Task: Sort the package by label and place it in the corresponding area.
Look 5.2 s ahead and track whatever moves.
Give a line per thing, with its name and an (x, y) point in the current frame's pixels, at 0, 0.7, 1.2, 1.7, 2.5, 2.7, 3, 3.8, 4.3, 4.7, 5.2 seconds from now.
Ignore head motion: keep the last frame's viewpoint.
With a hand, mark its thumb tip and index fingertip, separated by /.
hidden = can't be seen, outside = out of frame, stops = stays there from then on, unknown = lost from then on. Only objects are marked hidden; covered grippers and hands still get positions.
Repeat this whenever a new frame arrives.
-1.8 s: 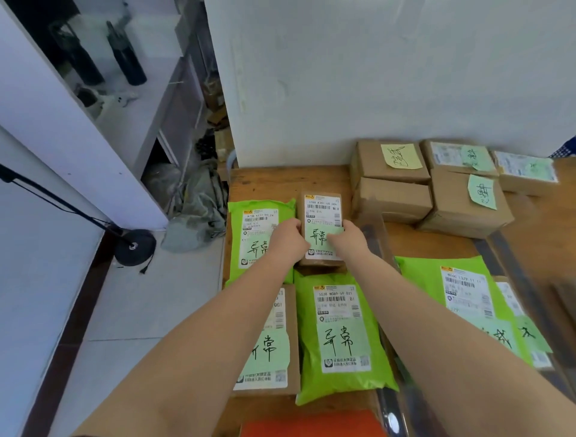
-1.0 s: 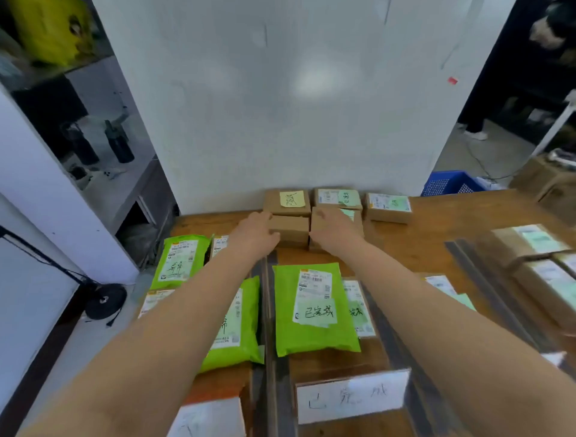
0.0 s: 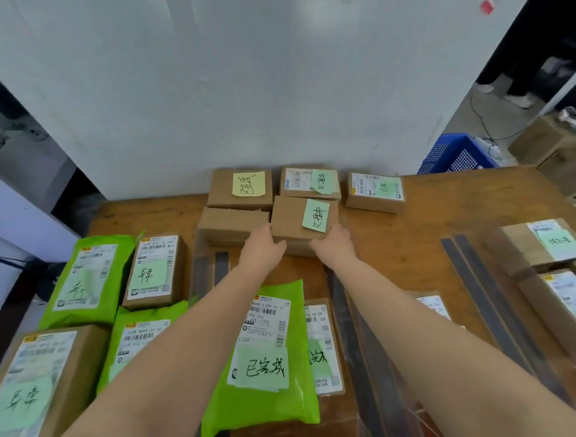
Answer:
large plain cardboard box with green 处理中 note: (304, 224) (298, 220) (392, 231) (548, 351) (510, 306) (505, 298) (486, 313) (467, 324) (469, 317) stops
left hand: (285, 239)/(278, 230) (272, 215)/(259, 206) (396, 230)/(384, 212) outside (522, 275)/(483, 253) (512, 287)/(491, 276) (508, 332)/(479, 294) (486, 331)/(455, 304) (456, 284)/(434, 249) (273, 275)/(253, 246) (215, 223)/(205, 205)
right hand: (309, 242)/(325, 229) (323, 211)/(332, 205) (457, 259)/(461, 236) outside (574, 355)/(534, 310) (549, 330)/(531, 292) (519, 335)/(506, 305) (497, 336)/(499, 294) (469, 292)/(448, 252) (315, 275)/(306, 241) (251, 232)/(265, 221)

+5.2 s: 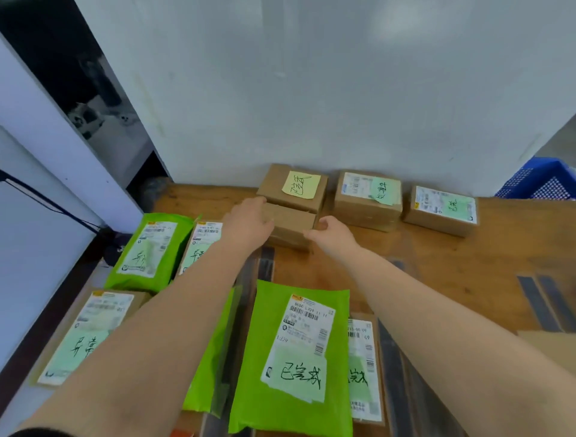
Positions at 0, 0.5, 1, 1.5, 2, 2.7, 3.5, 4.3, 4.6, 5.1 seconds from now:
small cardboard box with pink 待处理 note: (288, 225) (288, 224) (322, 200) (430, 281) outside outside outside outside outside outside
left hand: (269, 217)/(261, 197) (266, 205)/(257, 196) (283, 195)/(273, 183) (435, 315)/(386, 275) outside outside outside outside outside outside
right hand: (303, 231)/(318, 222) (303, 220)/(313, 223) (375, 195)/(382, 199) (536, 386)/outside outside outside outside outside outside outside

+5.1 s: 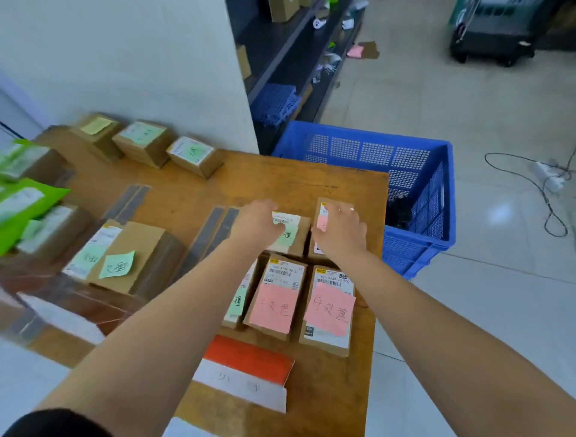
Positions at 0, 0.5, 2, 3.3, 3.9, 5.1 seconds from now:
small cardboard box with green 已完成 note: (194, 155) (194, 155) (194, 155) (145, 139) (12, 148) (110, 171)
left hand: (282, 220)/(277, 201) (48, 225)/(44, 198) (125, 165)/(134, 154) (113, 144)/(123, 137) outside (77, 170)/(82, 169)
right hand: (315, 223)/(326, 203) (100, 225)/(106, 189) (146, 169)/(159, 158) (143, 140)/(147, 144) (7, 148)/(18, 148) (101, 176)/(114, 174)

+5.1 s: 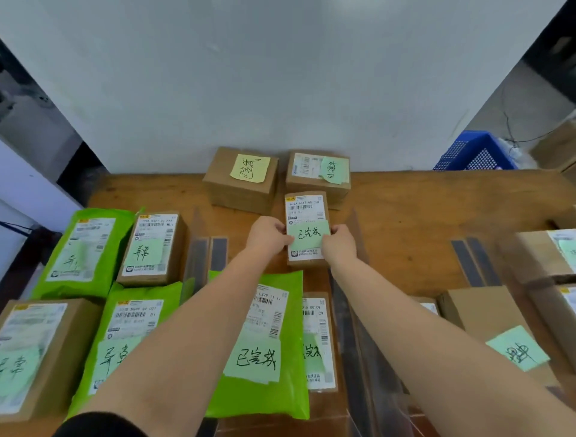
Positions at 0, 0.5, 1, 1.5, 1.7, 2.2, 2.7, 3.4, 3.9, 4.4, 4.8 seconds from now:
small cardboard box with green 已完成 note: (307, 228) (297, 243) (302, 246) stops
cardboard box with yellow 已完成 note: (241, 179) (241, 179) (242, 176) (236, 181) (231, 171) (243, 199) (253, 231) (263, 238) stops
cardboard box with blue-logo shipping label and green 处理中 note: (320, 176) (320, 176) (320, 176) (320, 176) (320, 176) (320, 176) (320, 176) (314, 177) (316, 179) (358, 126) (439, 181)
left hand: (293, 238)/(291, 234) (283, 241)/(274, 237) (249, 185)/(226, 180) (244, 180)/(223, 187) (235, 170)/(216, 170) (234, 197)/(212, 180) (233, 223)/(223, 217) (301, 170)/(283, 155) (309, 170)/(291, 159) (343, 121)/(323, 100) (451, 171)/(456, 143)
right hand: (330, 238)/(330, 230) (310, 248)/(320, 236) (264, 181)/(276, 163) (244, 166)/(256, 161) (242, 162)/(255, 157) (254, 201)/(270, 190) (265, 231)/(280, 223) (322, 163)/(330, 153) (332, 166)/(350, 152) (395, 123)/(427, 108) (517, 209)/(517, 191)

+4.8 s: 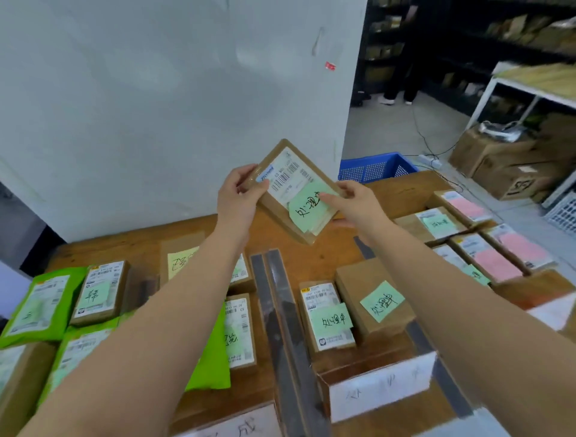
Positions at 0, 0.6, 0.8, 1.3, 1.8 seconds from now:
cardboard box with blue-logo shipping label and green 处理中 note: (295, 191) (352, 209) (351, 213) (334, 215) (323, 242)
left hand: (266, 181)/(261, 165) (360, 193)/(328, 185) (375, 224)/(349, 198) (336, 215)/(317, 196) (318, 232)/(307, 227)
right hand: (319, 196)/(328, 186) (406, 220)/(395, 218) (405, 220)/(394, 220) (362, 220)/(360, 212) (338, 237)/(339, 240)

